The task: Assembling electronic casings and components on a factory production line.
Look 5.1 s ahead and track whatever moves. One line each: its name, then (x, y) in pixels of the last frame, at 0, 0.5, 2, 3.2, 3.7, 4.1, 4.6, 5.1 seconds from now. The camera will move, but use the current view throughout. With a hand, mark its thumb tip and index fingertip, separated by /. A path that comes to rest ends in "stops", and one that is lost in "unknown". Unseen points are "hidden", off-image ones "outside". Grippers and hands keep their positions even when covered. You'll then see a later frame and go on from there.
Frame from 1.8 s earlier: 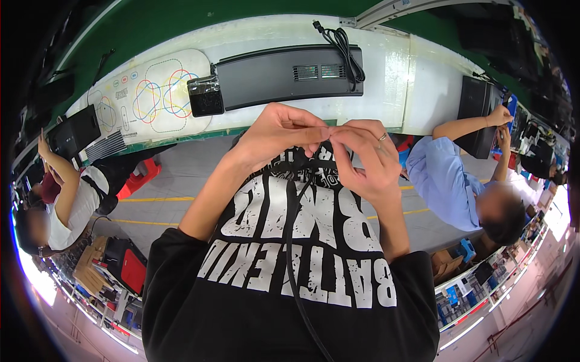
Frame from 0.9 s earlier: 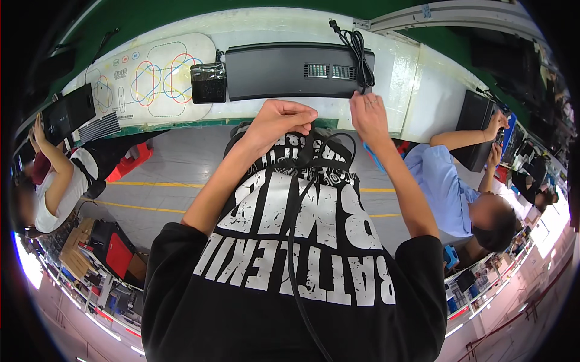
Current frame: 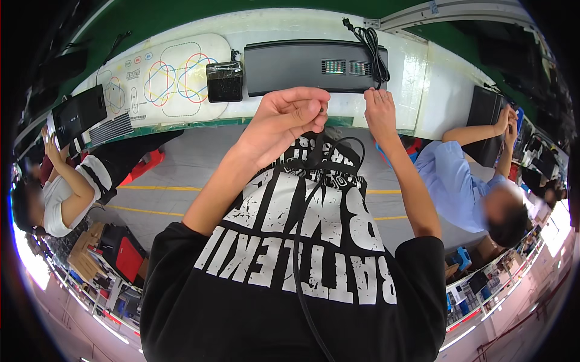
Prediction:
tiny black rubber plug: (323, 107) (314, 117) (342, 94) (335, 89) hidden hidden hidden hidden
left hand: (313, 103)/(327, 98) (311, 114)/(315, 108) (291, 93)/(298, 91) (251, 92)/(260, 89) (249, 77)/(255, 68) (237, 78)/(242, 73) (256, 62)/(246, 52) (244, 62)/(250, 64)
right hand: (371, 99)/(369, 95) (321, 123)/(331, 119) (344, 97)/(349, 97) (335, 109)/(332, 98) (359, 89)/(358, 94) (371, 82)/(366, 77) (389, 74)/(387, 68) (381, 54)/(370, 51)

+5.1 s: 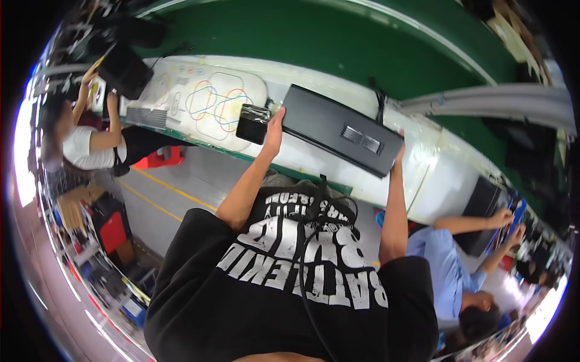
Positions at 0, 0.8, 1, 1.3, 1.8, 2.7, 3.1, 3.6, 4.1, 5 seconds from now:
black casing with vent and power cord: (340, 129) (376, 18) (401, 12) (422, 26) (428, 36) (428, 36) hidden hidden hidden hidden
small taped black parts bin: (253, 124) (253, 124) (253, 124) (255, 131) (267, 127) (269, 127) (269, 128) stops
bunch of tiny black rubber plugs: hidden (270, 107) (270, 107) (270, 107) (270, 107) (273, 114) (250, 104) (247, 100) hidden hidden
left hand: (271, 114)/(277, 116) (242, 154)/(249, 149) (225, 184)/(228, 181) (265, 144)/(241, 120) (281, 142)/(258, 112) (280, 144)/(259, 115) (281, 144)/(259, 115) (252, 125)/(244, 115) (262, 104)/(265, 100) (266, 111)/(268, 109)
right hand: (395, 130)/(386, 126) outside outside/(408, 1) (433, 11)/(427, 10) (330, 72)/(326, 71) (286, 113)/(282, 112) (252, 105)/(254, 106) (265, 102)/(264, 98) (293, 107)/(288, 106) (254, 74)/(252, 75)

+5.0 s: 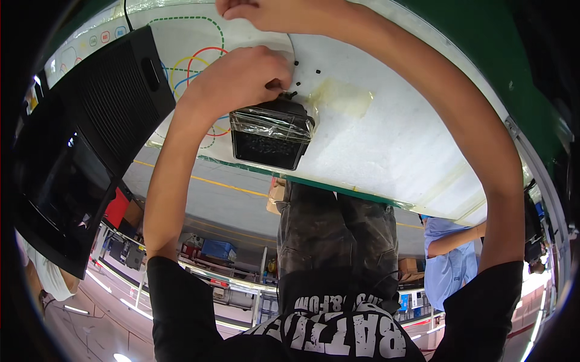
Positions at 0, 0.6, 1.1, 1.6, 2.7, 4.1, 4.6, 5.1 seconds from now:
white mat with colored loop patterns: (181, 63) (181, 63) (181, 63) (181, 63) (161, 81) (186, 101) (175, 111) (193, 108)
bunch of tiny black rubber plugs: hidden (280, 83) (265, 79) (284, 77) (216, 74) stops
left hand: (270, 87)/(274, 83) (273, 82)/(279, 69) (270, 81)/(263, 62) (285, 80)/(283, 55) (286, 44)/(294, 22) (231, 32)/(249, 26) (240, 29)/(241, 24) (203, 58)/(221, 47)
right hand: (231, 9)/(228, 11) (291, 64)/(261, 38) (291, 62)/(257, 28) (300, 66)/(268, 27) (321, 62)/(305, 54) (326, 67)/(310, 64) (286, 88)/(277, 80) (272, 71)/(261, 63)

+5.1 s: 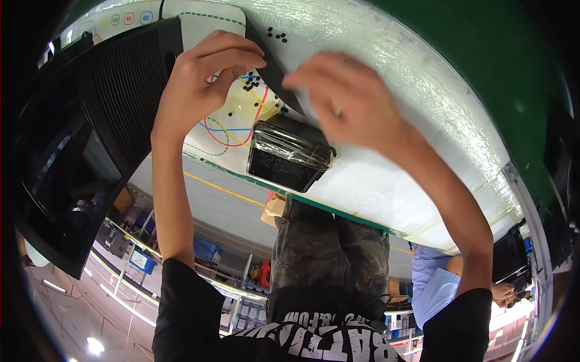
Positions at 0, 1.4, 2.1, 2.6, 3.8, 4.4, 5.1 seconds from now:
white mat with colored loop patterns: (222, 118) (225, 124) (241, 85) stops
bunch of tiny black rubber plugs: (254, 86) (254, 86) (254, 86) (248, 83) (263, 79) (260, 72) (251, 67)
left hand: (237, 66)/(261, 59) (285, 40)/(297, 33) (247, 86)/(242, 62) (253, 79)/(246, 52) (265, 84)/(267, 52) (257, 81)/(260, 52) (245, 80)/(250, 54)
right hand: (307, 95)/(299, 85) (314, 49)/(314, 43) (336, 46)/(322, 27) (329, 58)/(327, 51) (302, 94)/(274, 61) (290, 81)/(275, 51) outside

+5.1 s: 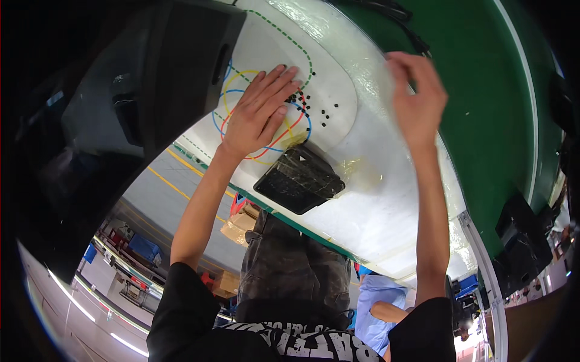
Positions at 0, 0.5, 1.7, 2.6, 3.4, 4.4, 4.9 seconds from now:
black casing with vent and power cord: (122, 113) (122, 113) hidden (370, 249) (375, 262) (386, 292) (386, 292)
bunch of tiny black rubber plugs: (301, 100) (268, 115) stops
small handful of black rubber plugs: hidden hidden hidden hidden hidden (247, 58) (248, 45)
left hand: (283, 106)/(298, 85) (99, 249)/(94, 175) unknown
right hand: (388, 68)/(386, 59) (374, 156)/(378, 137) (478, 293)/(478, 265) (415, 304)/(427, 286) (422, 272)/(443, 265) (430, 318)/(439, 312) (305, 57)/(305, 50)

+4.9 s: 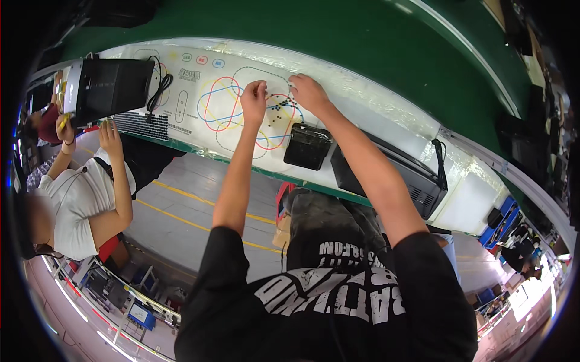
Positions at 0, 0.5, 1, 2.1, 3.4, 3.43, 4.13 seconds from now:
small handful of black rubber plugs: (265, 91) (321, 157) (414, 265) (385, 243) (379, 228) (381, 229) (418, 260)
left hand: (265, 85)/(266, 84) (303, 159)/(309, 147) (410, 265)/(416, 259) (390, 239)/(389, 236) (383, 224)/(383, 222) (385, 225)/(384, 222) (420, 261)/(419, 258)
right hand: (295, 87)/(294, 83) (336, 157)/(331, 148) (414, 263)/(424, 268) (421, 225)/(425, 226) (419, 216)/(423, 214) (420, 217)/(423, 215) (422, 261)/(426, 261)

